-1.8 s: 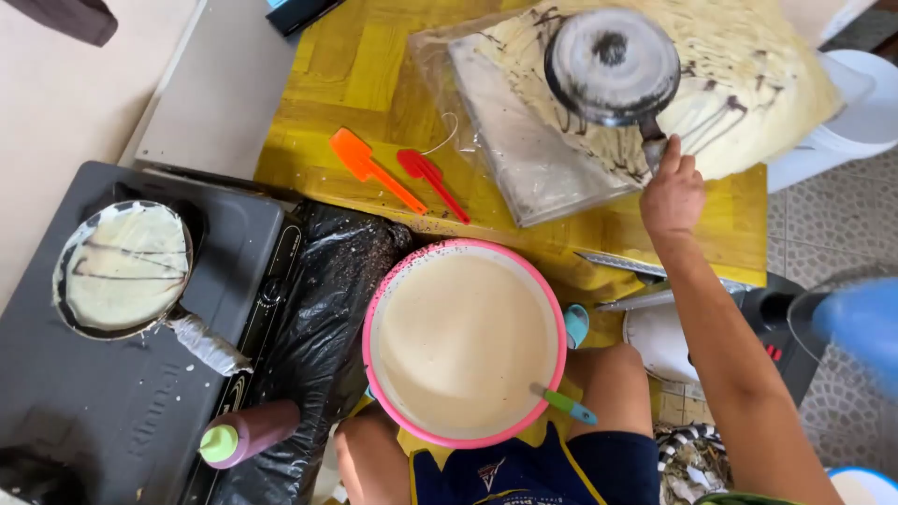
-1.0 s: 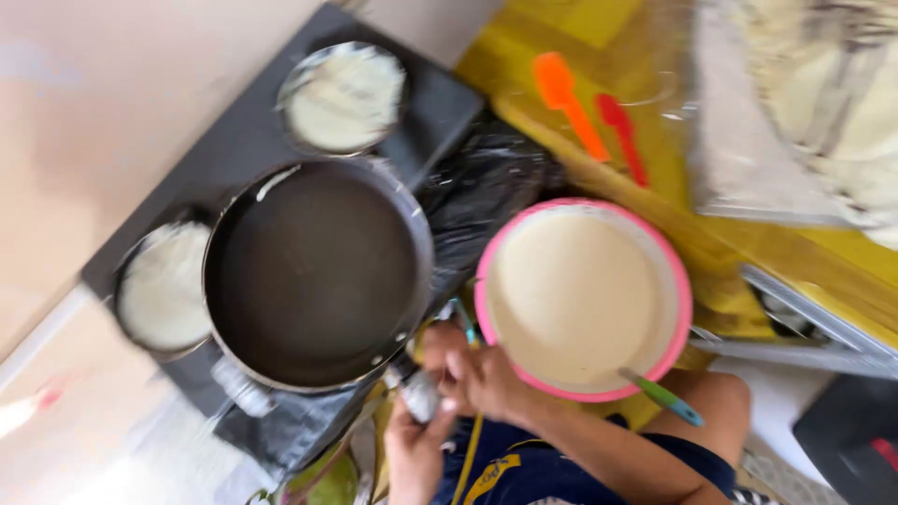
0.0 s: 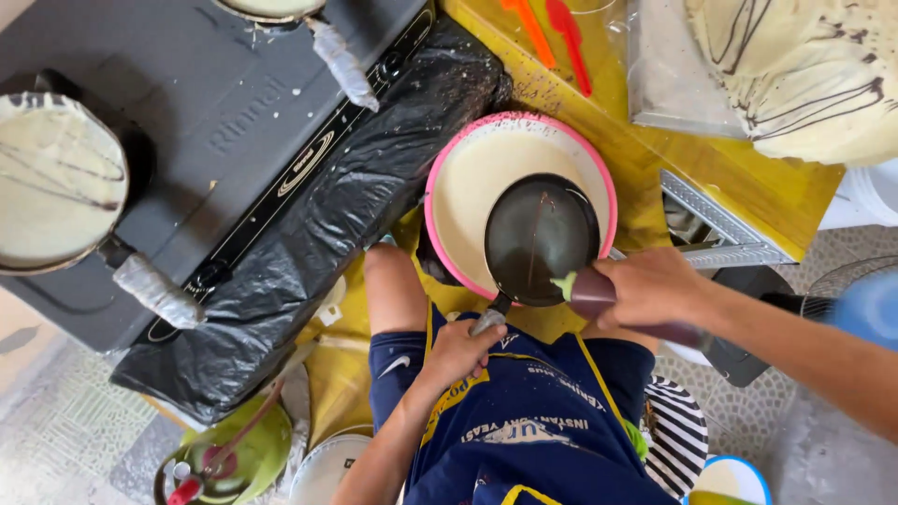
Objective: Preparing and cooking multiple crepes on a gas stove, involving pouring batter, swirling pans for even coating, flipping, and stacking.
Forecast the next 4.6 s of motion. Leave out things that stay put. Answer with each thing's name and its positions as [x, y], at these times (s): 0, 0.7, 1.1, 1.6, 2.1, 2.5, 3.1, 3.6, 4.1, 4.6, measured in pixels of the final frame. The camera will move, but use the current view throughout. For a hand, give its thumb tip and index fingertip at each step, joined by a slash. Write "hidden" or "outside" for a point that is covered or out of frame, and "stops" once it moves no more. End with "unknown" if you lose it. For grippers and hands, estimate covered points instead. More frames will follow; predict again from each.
small black frying pan with wrapped handle: [542, 240] [261, 149] [405, 166] [621, 250] [522, 200] [481, 216] [499, 180] [475, 159] [517, 125] [566, 217]
purple squeeze bottle with green cap: [624, 300] [421, 149] [397, 151] [368, 154] stops
ladle with green handle: hidden hidden hidden hidden [575, 279] [587, 255] [598, 223] [598, 156] [604, 199] [605, 219]
left hand: [501, 327]/[489, 345] [326, 310]/[324, 327] [397, 311]/[376, 336] [552, 335]/[533, 344] [493, 300]/[474, 320] [438, 298]/[418, 318] [464, 247]/[448, 269] [449, 235]/[455, 263] [503, 240]/[511, 257] [525, 265]/[508, 281]
right hand: [593, 315]/[600, 266] [406, 172]/[436, 122] [517, 123]/[531, 90] [765, 415]/[763, 414] [588, 290]/[611, 266] [625, 261]/[621, 263] [669, 267]/[669, 240] [659, 223]/[658, 194] [697, 257]/[683, 236] [656, 273]/[664, 253]

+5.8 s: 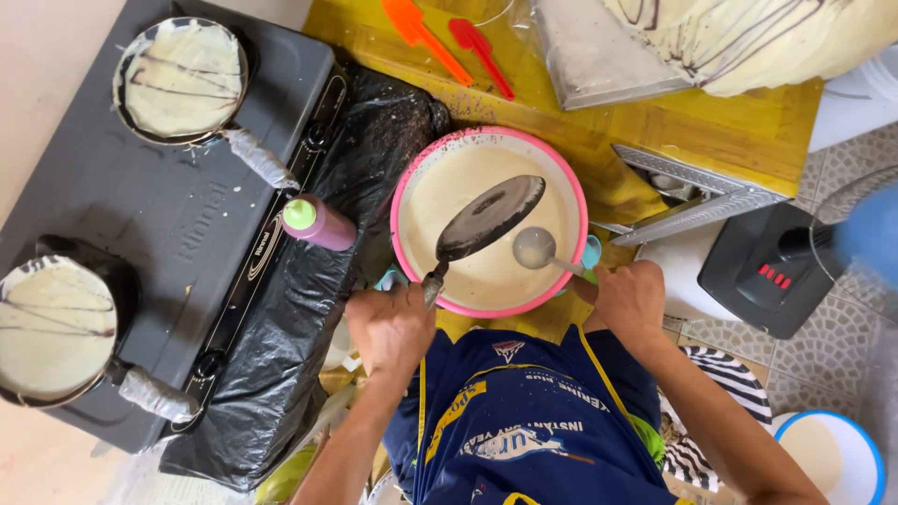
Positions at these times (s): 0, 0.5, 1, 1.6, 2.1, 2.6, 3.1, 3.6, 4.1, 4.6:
small black frying pan with wrapped handle: [491, 217] [477, 197] [434, 144] [168, 79] [175, 84] [181, 88] stops
small black frying pan with wrapped handle: [180, 80] [180, 80] [176, 81] outside outside outside [302, 144] [247, 303] [510, 243] [401, 211]
purple squeeze bottle with green cap: [319, 223] [319, 223] [319, 223] [319, 223] [319, 223] [319, 223] [333, 216] [349, 209] [594, 274] [523, 206]
ladle with green handle: [564, 264] [548, 278] [557, 278] [569, 278] stops
left hand: [437, 290]/[414, 288] [439, 297]/[418, 283] [450, 265]/[449, 286] [224, 162]/[247, 172] [196, 160]/[240, 171] [294, 299]/[287, 292] [460, 269]/[442, 250] [325, 406]/[337, 431] [487, 336]/[490, 356] [421, 333]/[421, 360]
right hand: [604, 284]/[597, 276] [552, 285]/[573, 289] [225, 167]/[245, 173] [465, 101]/[430, 88] [687, 122]/[709, 95] [711, 92]/[746, 32] [449, 233]/[441, 267] [337, 217]/[356, 182] [565, 298]/[574, 249] [491, 214]/[514, 177]

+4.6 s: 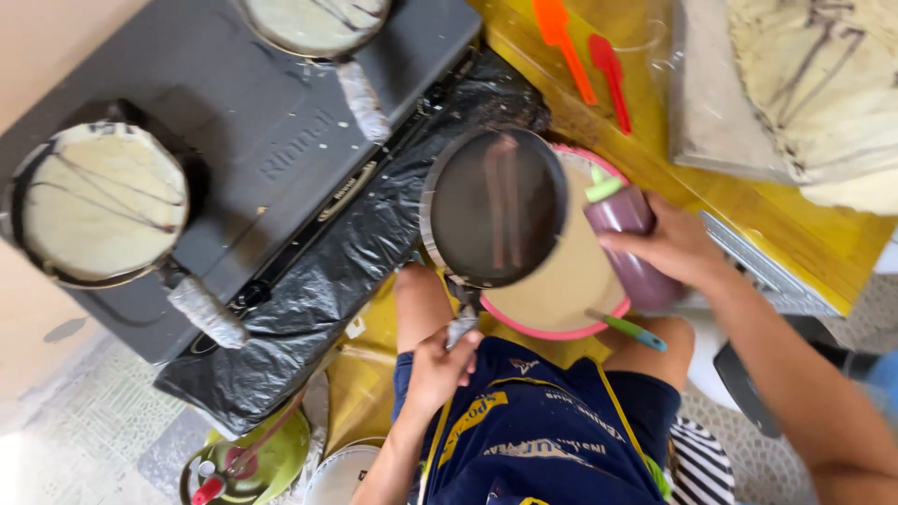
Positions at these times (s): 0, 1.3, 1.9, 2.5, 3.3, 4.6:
small black frying pan with wrapped handle: [495, 206] [505, 219] [525, 205] [498, 192] [572, 244] [570, 242]
purple squeeze bottle with green cap: [631, 245] [396, 182] stops
ladle with green handle: [615, 323] [669, 274] [633, 261] [644, 216] [649, 254] [701, 249]
left hand: [473, 334]/[464, 361] [464, 311]/[439, 321] [495, 281]/[485, 304] [489, 293]/[499, 316] [547, 306]/[529, 325] [526, 331]/[517, 345]
right hand: [594, 242]/[619, 212] [717, 301]/[717, 299] [692, 313]/[695, 282] [697, 274]/[695, 246] [683, 315]/[690, 291] [734, 324]/[751, 298]

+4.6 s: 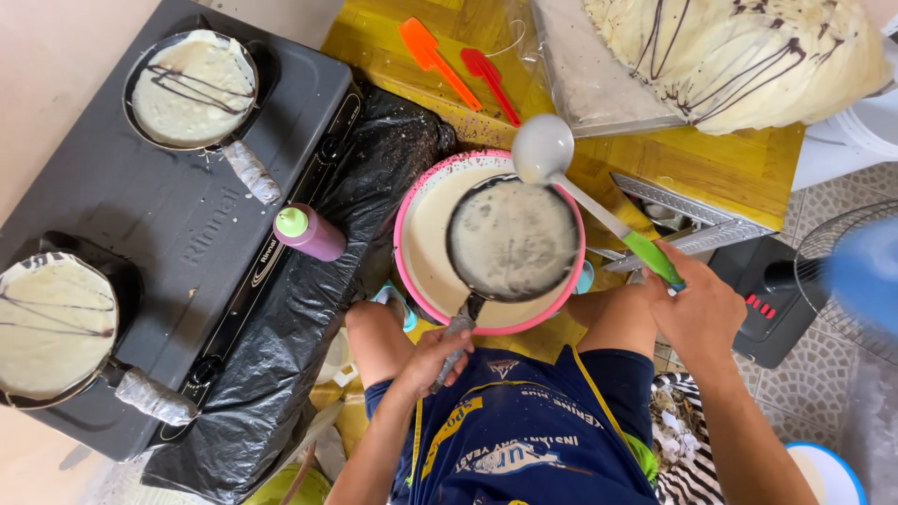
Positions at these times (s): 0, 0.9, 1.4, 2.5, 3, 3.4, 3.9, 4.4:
small black frying pan with wrapped handle: [512, 238] [482, 241] [471, 234] [64, 330] [57, 318] stops
small black frying pan with wrapped handle: [51, 328] [51, 328] [51, 328] [458, 123] [697, 13] outside [188, 268] [262, 323]
purple squeeze bottle with green cap: [310, 233] [310, 233] [310, 233] [310, 233] [310, 233] [310, 233] [310, 233] [367, 216]
ladle with green handle: [600, 213] [549, 306] [565, 309] stops
left hand: [467, 335]/[466, 350] [413, 318]/[402, 323] [439, 321]/[431, 325] [147, 392]/[181, 388] unknown
right hand: [652, 273]/[662, 244] [574, 331]/[568, 307] [372, 358]/[362, 341] [579, 239]/[540, 229] [694, 141]/[731, 94] [684, 120]/[715, 73] [372, 308]/[365, 329] [356, 229]/[376, 189]

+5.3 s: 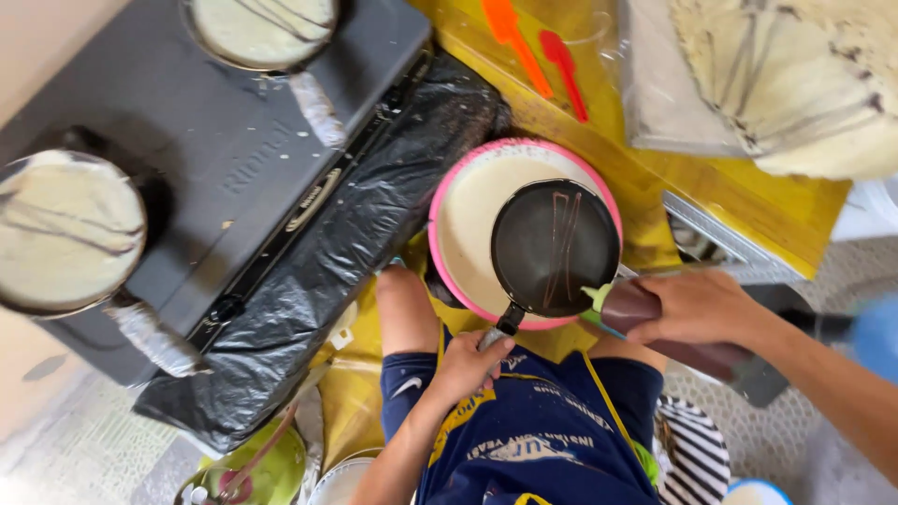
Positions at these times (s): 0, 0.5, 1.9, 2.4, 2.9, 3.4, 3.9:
small black frying pan with wrapped handle: [556, 247] [97, 292] [482, 206] [467, 184] [471, 177] [547, 237] [561, 217]
purple squeeze bottle with green cap: [666, 325] [344, 206] [331, 208] stops
ladle with green handle: [600, 323] hidden [624, 262] [586, 197] [577, 208] [603, 229] [659, 225]
left hand: [509, 343]/[494, 365] [288, 404]/[302, 415] [443, 284]/[409, 290] [441, 258]/[440, 282] [481, 290]/[488, 306] [503, 274]/[492, 299] [504, 309]/[495, 322]
right hand: [626, 328]/[642, 290] [335, 235]/[355, 179] [689, 299]/[681, 273] [649, 259]/[643, 229] [650, 266]/[637, 239] [650, 294]/[655, 263] [685, 301]/[699, 269]

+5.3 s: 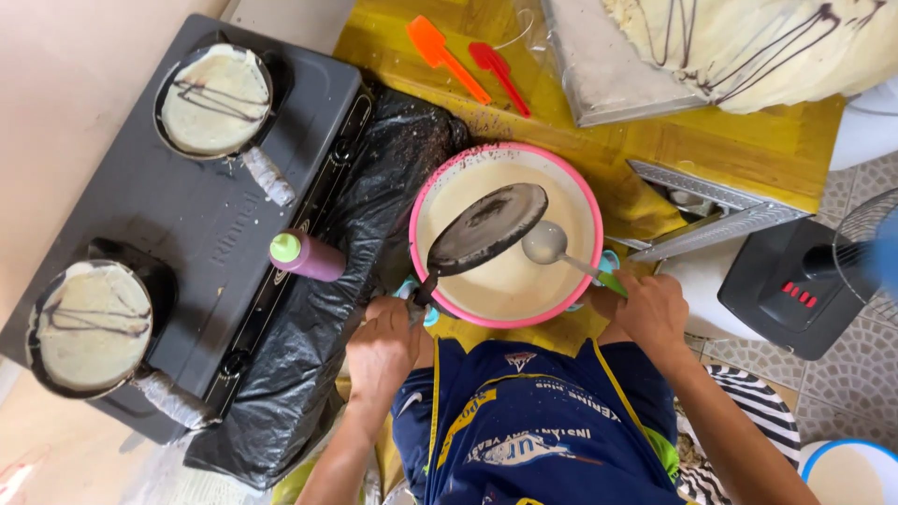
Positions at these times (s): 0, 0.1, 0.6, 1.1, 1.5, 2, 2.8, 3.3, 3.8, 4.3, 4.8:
small black frying pan with wrapped handle: [215, 102] [215, 102] [215, 102] [215, 102] [253, 1] [640, 90] outside [247, 203] [247, 324] [550, 271] [513, 245]
small black frying pan with wrapped handle: [487, 229] [479, 233] [474, 216] [465, 212] [248, 93] [217, 111] stops
purple squeeze bottle with green cap: [309, 255] [309, 255] [309, 255] [309, 255] [309, 255] [309, 255] [309, 255] [336, 256] [366, 257] [627, 302] [620, 261]
ladle with green handle: [579, 267] [575, 273] [564, 298] [573, 300] [581, 302] stops
left hand: [422, 316]/[398, 317] [422, 316]/[401, 314] [442, 306]/[426, 312] [465, 310]/[470, 330] [318, 168]/[335, 187] [267, 168]/[289, 169] [475, 257]/[481, 254] [373, 342]/[351, 326] [324, 434]/[334, 436] [509, 359]/[505, 367] [477, 347]/[478, 357]
right hand: [621, 299]/[618, 277] [613, 305]/[601, 285] [576, 308]/[575, 295] [285, 169]/[299, 183] [353, 100]/[342, 116] [689, 202]/[658, 189] [707, 118]/[737, 71] [368, 274]/[374, 287] [348, 273]/[374, 222] [597, 315]/[613, 271] [571, 264]/[602, 228]

